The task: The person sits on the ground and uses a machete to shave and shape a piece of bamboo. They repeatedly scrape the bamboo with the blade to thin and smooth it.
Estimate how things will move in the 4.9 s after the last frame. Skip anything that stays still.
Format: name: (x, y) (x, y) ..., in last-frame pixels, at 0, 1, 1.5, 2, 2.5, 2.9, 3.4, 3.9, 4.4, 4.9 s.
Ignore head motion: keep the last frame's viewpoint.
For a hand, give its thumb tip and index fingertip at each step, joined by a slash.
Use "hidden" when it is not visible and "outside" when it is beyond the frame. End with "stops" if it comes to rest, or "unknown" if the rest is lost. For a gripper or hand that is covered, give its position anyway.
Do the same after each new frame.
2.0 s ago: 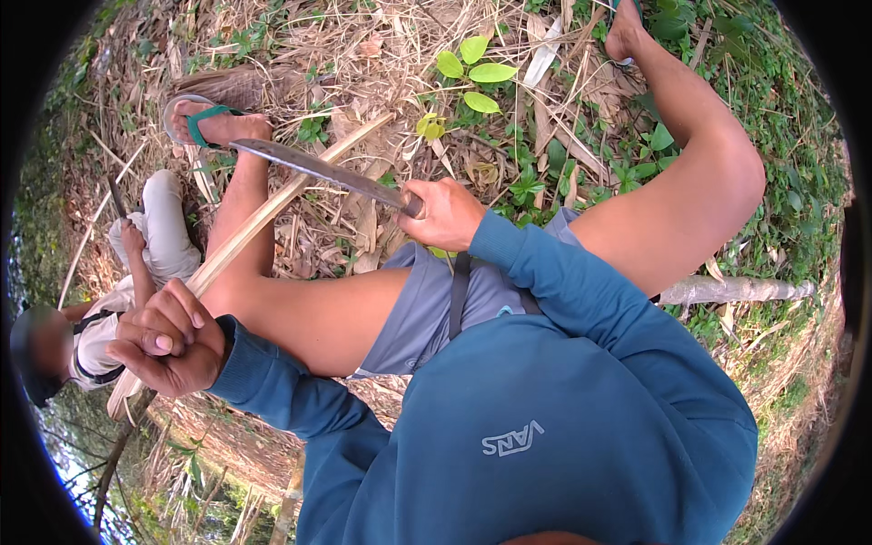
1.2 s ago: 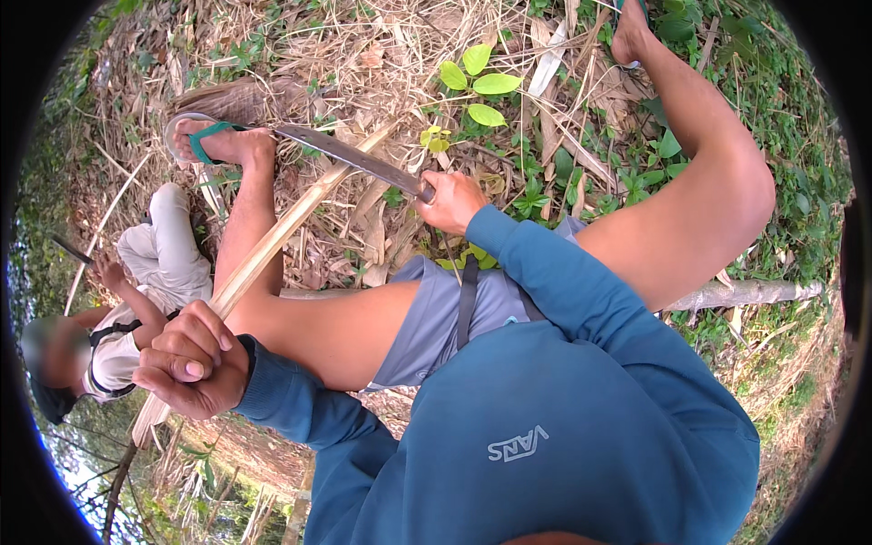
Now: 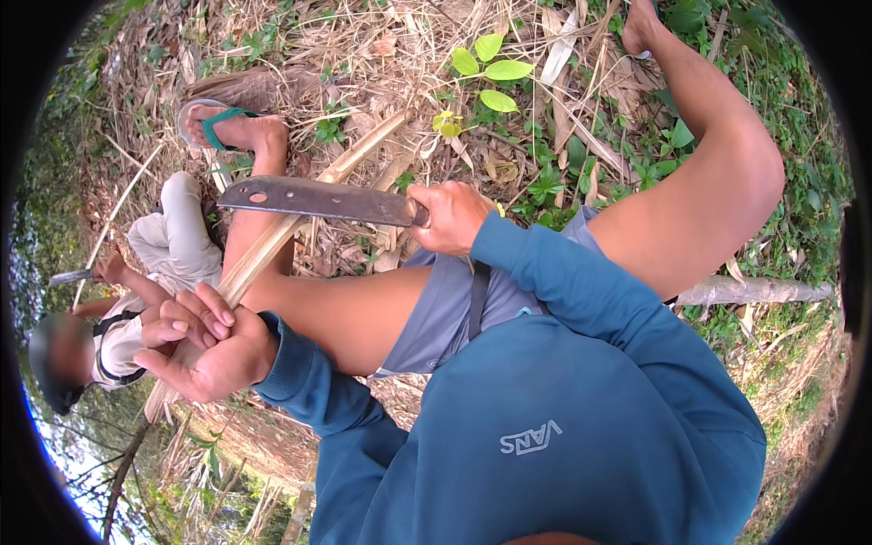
machete: (341, 203) (356, 175) (420, 122) (422, 123) (442, 119) (439, 121) (439, 121) (411, 142) (408, 149) (416, 138)
split bamboo strip: (270, 243) (259, 243) (257, 238) (207, 263) (194, 286) (194, 317) (163, 349) (184, 326) (216, 293) (233, 281)
left hand: (137, 360)/(178, 336) (134, 352)/(169, 318) (130, 351)/(166, 302) (137, 367)/(146, 271) (172, 419)/(149, 295) (182, 422)/(176, 330) (164, 420)/(133, 329) (150, 355)/(170, 317) (145, 357)/(163, 326) (138, 368)/(156, 326)
right hand: (416, 213)/(427, 202) (428, 194)/(438, 188) (451, 165)/(461, 162) (455, 161)/(470, 158) (462, 161)/(474, 156) (460, 161)/(474, 155) (452, 153)/(464, 161) (441, 180)/(462, 170) stops

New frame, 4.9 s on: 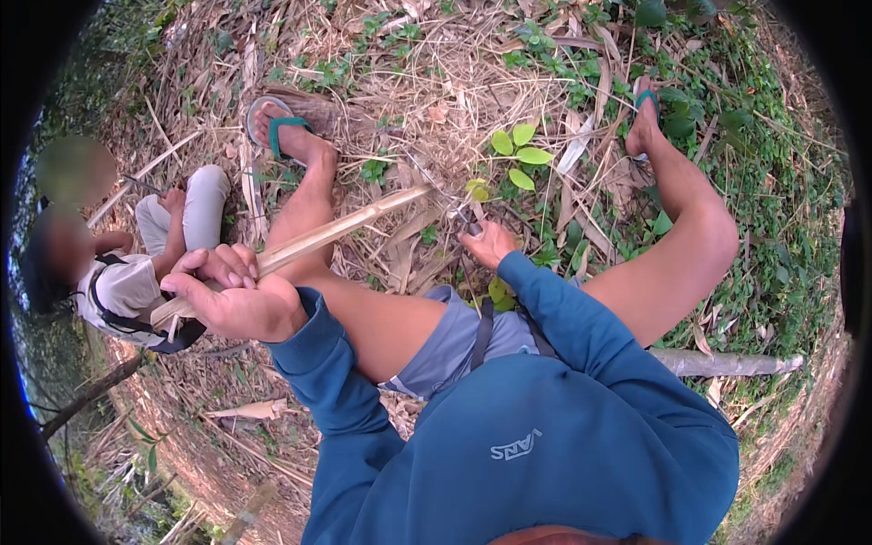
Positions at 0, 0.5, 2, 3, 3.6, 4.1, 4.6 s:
machete: (447, 196) (465, 193) (398, 193) (411, 198) (428, 198) (455, 195) (442, 200)
split bamboo strip: (300, 247) (313, 231) (357, 222) (355, 224) (344, 233) (334, 234) (307, 238)
left hand: (159, 289)/(200, 258) (152, 280)/(197, 252) (180, 283)/(243, 260) (180, 285)/(241, 258) (176, 292)/(224, 236) (168, 359)/(200, 233) (122, 370)/(161, 260)
right hand: (462, 237)/(478, 237) (476, 233)/(489, 234) (440, 239)/(449, 236) (455, 232)/(461, 231) (465, 230)/(472, 231) (477, 235)/(484, 234) (473, 238)/(479, 237)

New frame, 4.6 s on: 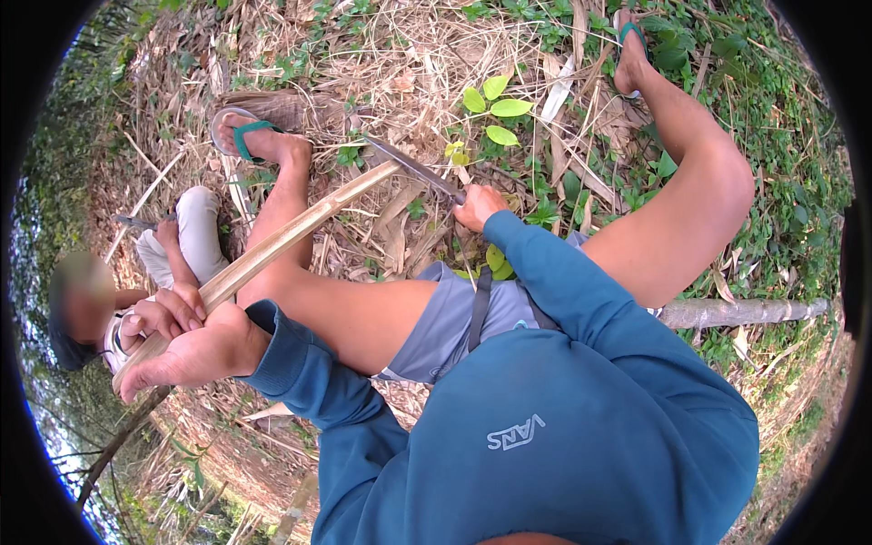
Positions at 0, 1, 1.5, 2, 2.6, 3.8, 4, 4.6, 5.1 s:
machete: (422, 173) (373, 74) (381, 183) (364, 192) (347, 231) (385, 189) (377, 213) (398, 186) (403, 174)
split bamboo strip: (262, 255) (234, 271) (242, 260) (271, 252) (309, 261) (299, 249) (293, 258) (297, 247) (307, 250)
left hand: (127, 410)/(139, 309) (165, 383)/(174, 307) (170, 368)/(195, 295) (187, 394)/(216, 316) (220, 433)/(242, 341) (253, 390)/(283, 315) (251, 390)/(284, 315) (245, 400)/(268, 318) (221, 419)/(243, 332)
right hand: (461, 207)/(469, 205) (388, 131)/(402, 136) (421, 233)/(436, 228) (416, 246)/(432, 231) (415, 252)/(424, 240) (424, 227)/(436, 217) (425, 233)/(432, 220) (436, 225)/(446, 217) (441, 210)/(448, 206)

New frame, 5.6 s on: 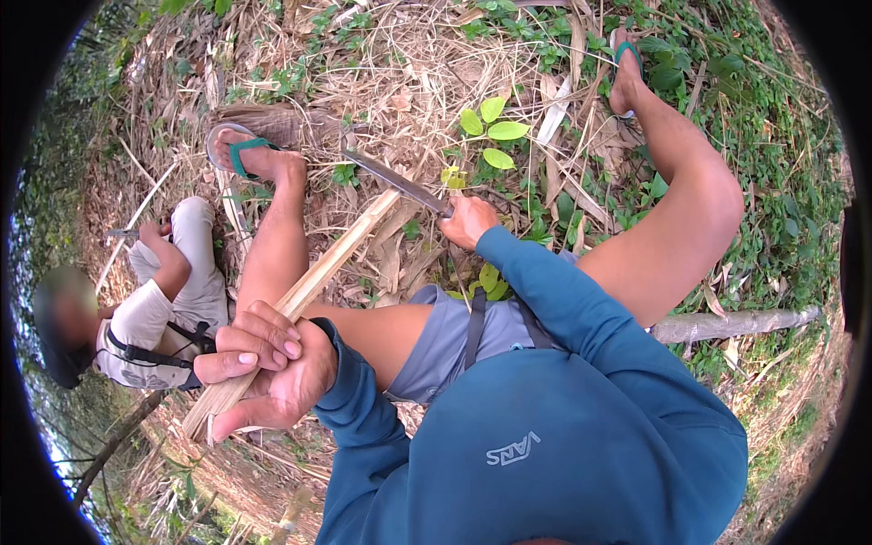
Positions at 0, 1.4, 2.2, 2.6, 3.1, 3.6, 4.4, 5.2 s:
machete: (411, 189) (383, 203) (396, 200) (428, 184) (431, 193) (342, 260) (392, 201) (380, 211)
split bamboo strip: (311, 283) (299, 273) (299, 278) (295, 271) (286, 292) (291, 294) (306, 282) (299, 285)
left hand: (222, 445)/(243, 365) (186, 420)/(208, 354) (187, 423)/(209, 355) (167, 417)/(197, 361) (151, 455)/(175, 394) (189, 467)/(208, 396) (197, 469)/(218, 388) (188, 466)/(209, 394)
right hand: (445, 222)/(453, 217) (429, 236)/(437, 231) (441, 227)/(453, 224) (456, 220)/(465, 220) (460, 227)/(468, 227) (405, 278)/(410, 267) (424, 239)/(435, 237) (419, 252)/(429, 247)

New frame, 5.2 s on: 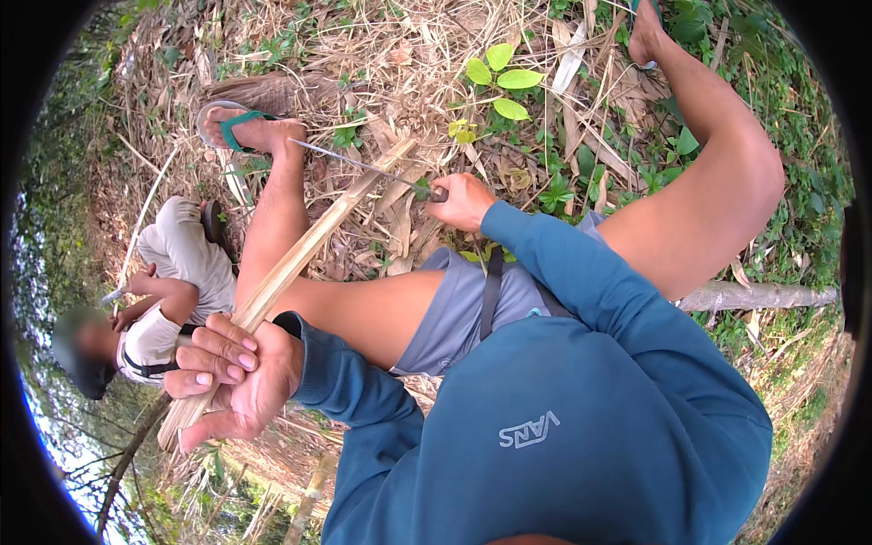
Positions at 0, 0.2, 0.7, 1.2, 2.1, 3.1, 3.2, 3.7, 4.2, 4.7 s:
machete: (381, 173) (370, 193) (352, 215) (411, 149) (410, 164) (434, 154) (432, 148) (325, 242) (321, 286) (334, 235)
split bamboo strip: (289, 267) (283, 280) (292, 270) (299, 253) (296, 256) (259, 289) (249, 292) (290, 294) (299, 307) (310, 296)
left hand: (195, 468)/(205, 396) (190, 486)/(201, 416) (189, 441)/(205, 373) (177, 442)/(200, 365) (179, 431)/(198, 367) (152, 487)/(161, 427) (152, 483)/(162, 419) (202, 469)/(224, 405) (217, 477)/(246, 413) (234, 484)/(260, 413)
right hand: (427, 213)/(439, 207) (427, 223)/(439, 216) (427, 219)/(436, 212) (443, 184)/(452, 182) (457, 196)/(468, 191) (469, 186)/(484, 185) (462, 186)/(477, 187) (402, 262)/(410, 237) (402, 276)/(409, 256) (406, 252)/(416, 236)

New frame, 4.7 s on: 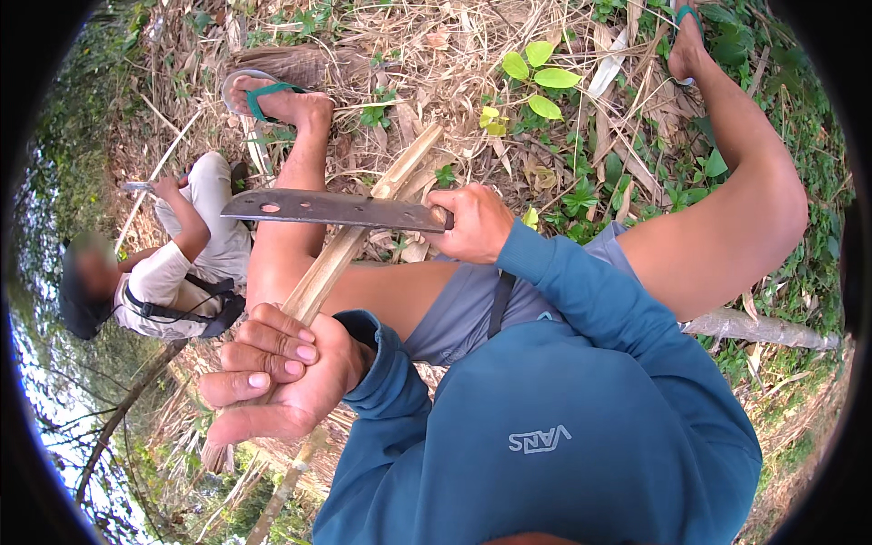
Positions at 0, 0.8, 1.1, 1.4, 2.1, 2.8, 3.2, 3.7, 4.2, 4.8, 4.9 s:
machete: (354, 211) (349, 233) (361, 197) (366, 183) (383, 167) (411, 152) (417, 148) (412, 159) (450, 143) (455, 147) (460, 144)
split bamboo strip: (324, 272) (346, 281) (339, 275) (343, 264) (342, 253) (359, 256) (357, 250) (344, 256) (330, 249) (308, 257) (306, 262)
left hand: (225, 455)/(260, 387) (254, 465)/(291, 400) (237, 448)/(278, 390) (234, 448)/(280, 391) (229, 446)/(271, 389) (255, 459)/(298, 399) (246, 453)/(288, 396) (231, 447)/(273, 394) (201, 417)/(248, 373) (177, 397)/(220, 364) (171, 404)/(215, 374)
right hand: (425, 237)/(437, 223) (426, 237)/(444, 228) (430, 223)/(448, 216) (431, 213)/(448, 206) (444, 196)/(456, 195) (454, 181)/(466, 185) (460, 178)/(473, 178) (466, 185)/(477, 183) (481, 182)/(491, 176) (483, 186)/(495, 182) (492, 180)/(505, 176)

